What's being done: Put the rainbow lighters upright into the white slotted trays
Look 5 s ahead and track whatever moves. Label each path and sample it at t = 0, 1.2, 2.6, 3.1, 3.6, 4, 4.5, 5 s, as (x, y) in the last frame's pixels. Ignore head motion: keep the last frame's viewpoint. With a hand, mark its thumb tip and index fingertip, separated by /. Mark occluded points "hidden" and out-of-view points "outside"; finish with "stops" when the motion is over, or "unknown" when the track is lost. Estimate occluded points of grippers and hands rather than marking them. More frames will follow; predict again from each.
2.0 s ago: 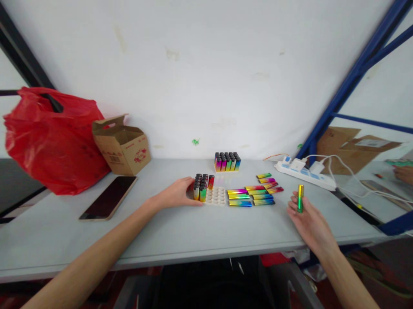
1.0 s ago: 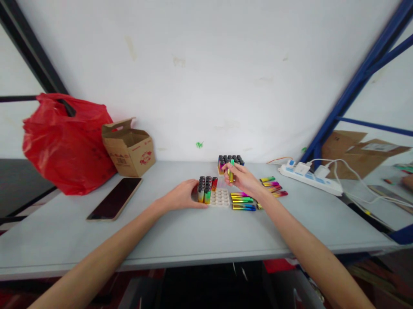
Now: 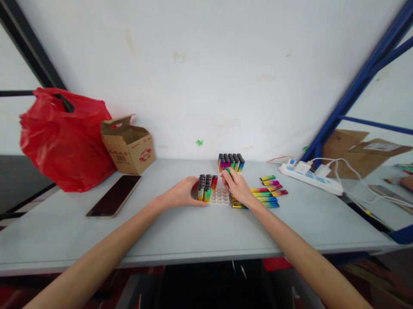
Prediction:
blue and gold lighter: (269, 205) (250, 194) (231, 169) (231, 179) (232, 179) (219, 189) (215, 187) (214, 186)

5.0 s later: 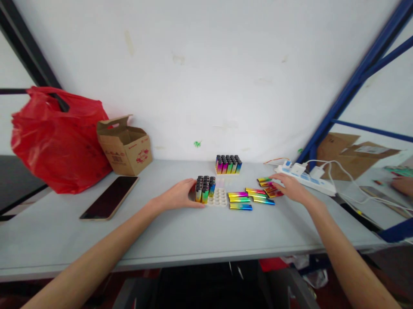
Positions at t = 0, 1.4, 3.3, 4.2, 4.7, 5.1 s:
red and gold lighter: (270, 189) (226, 173) (213, 191) stops
green and gold lighter: (264, 179) (264, 179) (264, 179) (263, 171) (231, 173) (228, 177)
right hand: (272, 182)/(267, 181) (224, 170)/(222, 174) (210, 194)/(214, 192) (260, 172)/(262, 170) (233, 162)/(230, 165) (221, 175)/(224, 184)

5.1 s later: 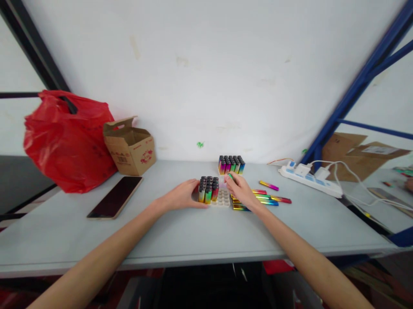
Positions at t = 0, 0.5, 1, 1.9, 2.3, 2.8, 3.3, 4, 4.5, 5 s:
green and gold lighter: (232, 178) (234, 181) (221, 195) (213, 198) stops
magenta and gold lighter: (269, 185) (269, 185) (269, 185) (259, 177) (256, 175) (240, 169) (236, 178) (225, 187) (221, 187) (220, 187)
left hand: (209, 208)/(201, 193) (209, 207)/(201, 193) (209, 207)/(200, 193) (209, 208)/(200, 193) (209, 207)/(201, 192) (208, 207)/(199, 194) (205, 208)/(201, 193) (208, 210)/(209, 189) unknown
right hand: (224, 176)/(227, 184) (226, 178)/(233, 189) (218, 189)/(228, 198) unknown

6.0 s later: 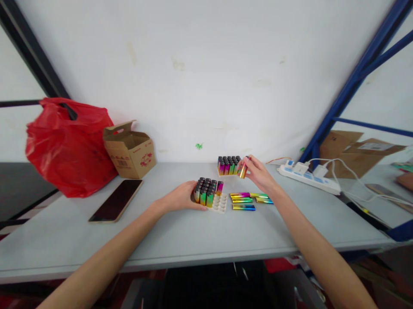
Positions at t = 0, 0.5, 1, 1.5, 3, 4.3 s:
red and gold lighter: (244, 169) (240, 175) (234, 179) (223, 189) (219, 188) (219, 188)
green and gold lighter: (260, 196) (260, 196) (260, 196) (260, 196) (246, 166) (230, 186)
right hand: (244, 160)/(244, 166) (233, 171)/(237, 182) (227, 176)/(228, 183) (220, 188)/(226, 193) (251, 157)/(248, 161) (224, 186)/(229, 190)

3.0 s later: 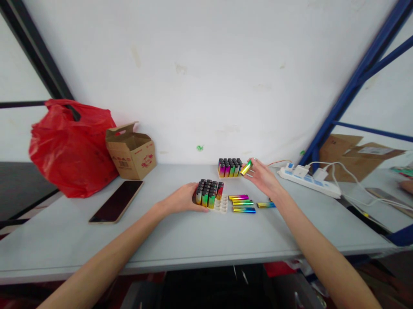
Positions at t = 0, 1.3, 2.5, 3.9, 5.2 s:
green and gold lighter: (247, 168) (230, 188) (220, 193) stops
blue and gold lighter: (267, 205) (267, 205) (267, 205) (239, 170) (242, 172)
right hand: (251, 160)/(249, 163) (225, 188)/(229, 192) (272, 205)/(267, 218) (239, 166)/(236, 170) (234, 171)/(236, 183)

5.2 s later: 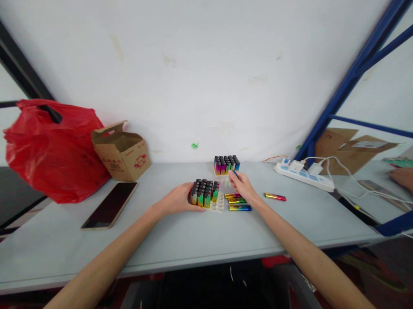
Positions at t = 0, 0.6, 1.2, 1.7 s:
blue and gold lighter: (236, 175) (228, 185) (220, 196) (217, 199)

